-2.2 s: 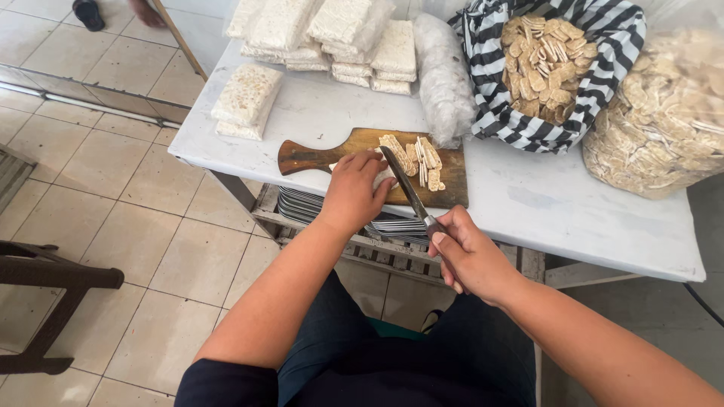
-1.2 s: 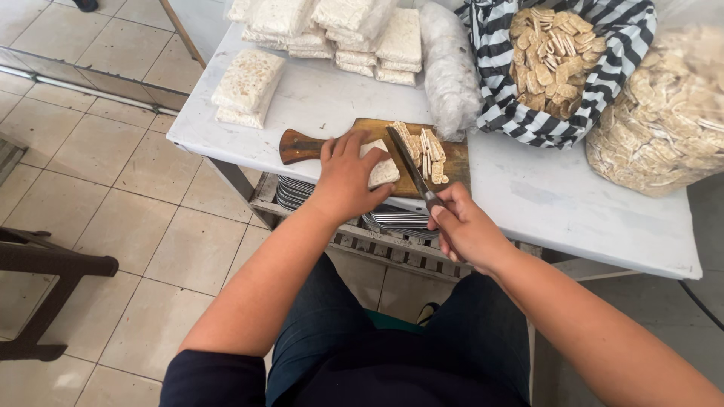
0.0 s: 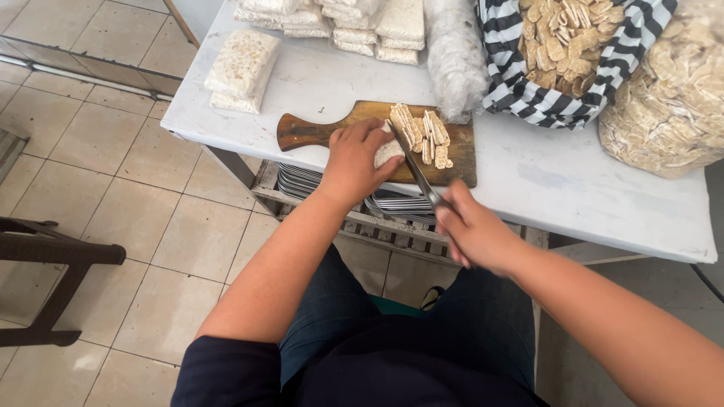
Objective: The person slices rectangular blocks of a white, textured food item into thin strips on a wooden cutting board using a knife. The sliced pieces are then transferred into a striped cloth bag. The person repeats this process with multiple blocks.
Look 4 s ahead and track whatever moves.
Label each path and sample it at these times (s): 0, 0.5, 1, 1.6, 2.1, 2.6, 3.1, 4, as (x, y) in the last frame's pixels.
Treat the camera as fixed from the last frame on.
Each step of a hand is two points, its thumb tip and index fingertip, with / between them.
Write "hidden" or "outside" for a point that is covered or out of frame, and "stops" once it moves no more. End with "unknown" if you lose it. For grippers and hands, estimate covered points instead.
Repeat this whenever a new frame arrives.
kitchen knife with dark handle: (420, 176) (422, 170) (407, 157) (420, 166) (414, 170) (419, 178) stops
right hand: (441, 215)/(442, 211) (445, 207)/(447, 201) (418, 186)/(423, 185) (440, 200)/(442, 194) (436, 204)/(438, 201) (441, 209)/(443, 207) stops

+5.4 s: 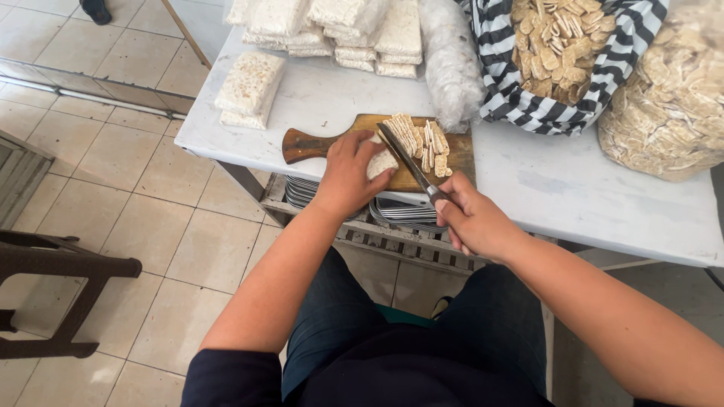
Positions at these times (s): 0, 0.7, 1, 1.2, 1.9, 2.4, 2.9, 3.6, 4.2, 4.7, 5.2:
kitchen knife with dark handle: (415, 172) (401, 162) (432, 199) (442, 191) (408, 170) (434, 201) (419, 184) (421, 190) (416, 182) (396, 165) (436, 200)
right hand: (438, 205)/(439, 201) (416, 189)/(418, 185) (464, 236)/(467, 235) (472, 226)/(473, 227) (430, 198)/(433, 197) (465, 232)/(470, 240) (445, 213)/(446, 215) (448, 217)/(452, 223) (441, 211)/(443, 212) (416, 190)/(420, 193) (470, 235)/(474, 240)

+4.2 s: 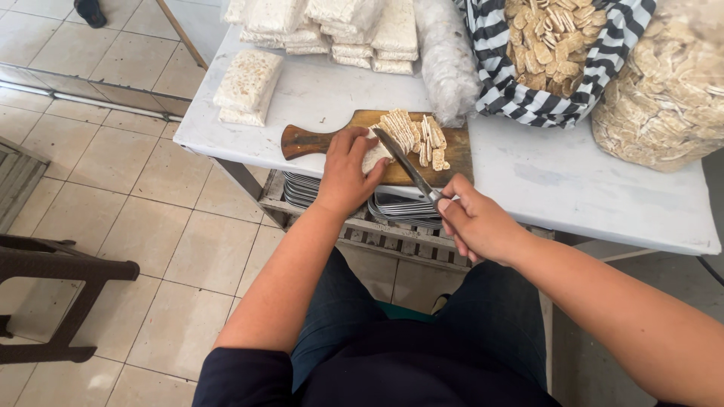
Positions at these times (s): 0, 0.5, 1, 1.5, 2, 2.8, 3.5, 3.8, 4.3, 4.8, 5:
kitchen knife with dark handle: (415, 176) (395, 159) (435, 194) (409, 175) (410, 172) (424, 196) (406, 178) (389, 159) (431, 193) (399, 172) (387, 158)
right hand: (440, 204)/(442, 206) (415, 184)/(418, 187) (469, 227)/(473, 233) (435, 203)/(436, 204) (435, 197)/(438, 200) (450, 222)/(456, 229) (429, 208)/(432, 208) (405, 183)/(411, 186) (460, 225)/(463, 229) (418, 198)/(422, 200) (403, 181)/(407, 184)

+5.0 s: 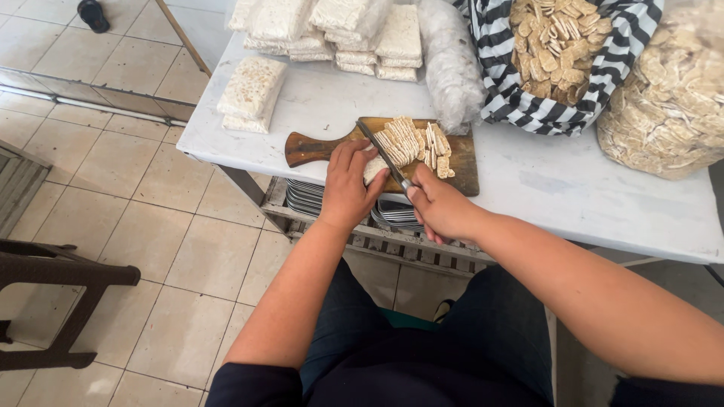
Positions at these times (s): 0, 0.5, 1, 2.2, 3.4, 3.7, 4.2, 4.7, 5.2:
kitchen knife with dark handle: (393, 167) (434, 192) (402, 181) (403, 185) (402, 188) (397, 184) (422, 213) (402, 190) (392, 181)
right hand: (408, 190)/(412, 193) (463, 230)/(467, 234) (422, 207)/(426, 209) (425, 214)/(428, 215) (425, 215)/(426, 215) (420, 213)/(422, 214) (453, 242)/(458, 251) (423, 220)/(425, 218) (411, 206)/(415, 207)

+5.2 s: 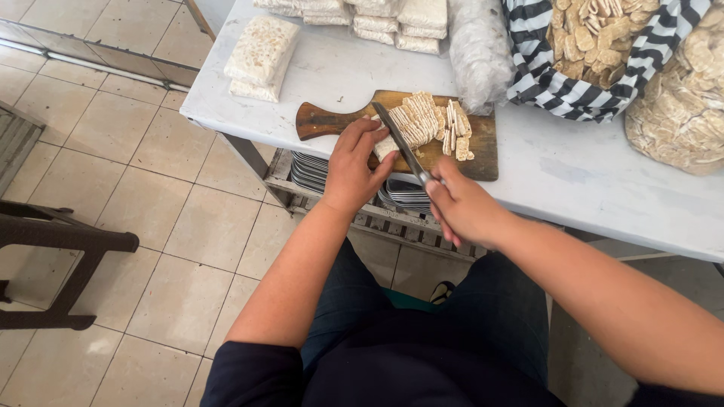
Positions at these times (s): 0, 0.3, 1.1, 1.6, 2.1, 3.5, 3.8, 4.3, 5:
kitchen knife with dark handle: (409, 158) (421, 176) (410, 160) (413, 158) (400, 148) (411, 159) (445, 191) (416, 165) (443, 192)
right hand: (428, 185)/(432, 187) (442, 205)/(447, 209) (428, 189)/(432, 191) (433, 184)/(435, 186) (413, 175)/(418, 175) (429, 182)/(432, 185) (480, 222)/(482, 230) (440, 195)/(442, 197) (478, 221)/(481, 228)

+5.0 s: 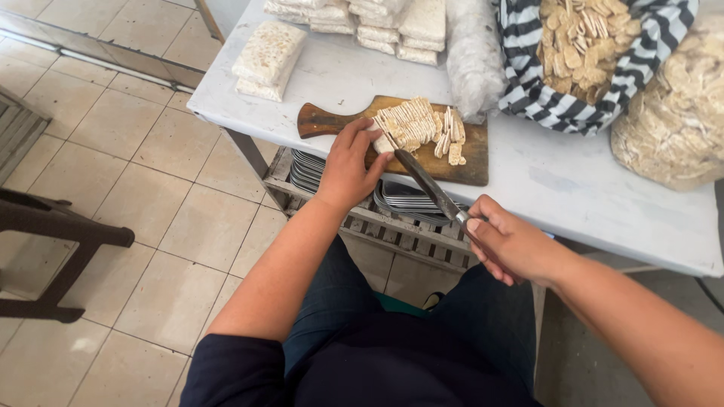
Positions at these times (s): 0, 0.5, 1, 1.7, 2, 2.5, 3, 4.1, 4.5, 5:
kitchen knife with dark handle: (437, 194) (410, 168) (408, 173) (408, 170) (395, 158) (437, 197) (411, 174) (413, 171) (404, 166) (431, 194)
right hand: (470, 223)/(472, 230) (433, 197)/(434, 198) (432, 199)/(435, 204) (429, 196)/(431, 199) (411, 181)/(415, 183) (469, 223)/(473, 233) (434, 202)/(434, 204) (436, 199)/(436, 202) (425, 195)/(428, 196) (462, 220)/(464, 227)

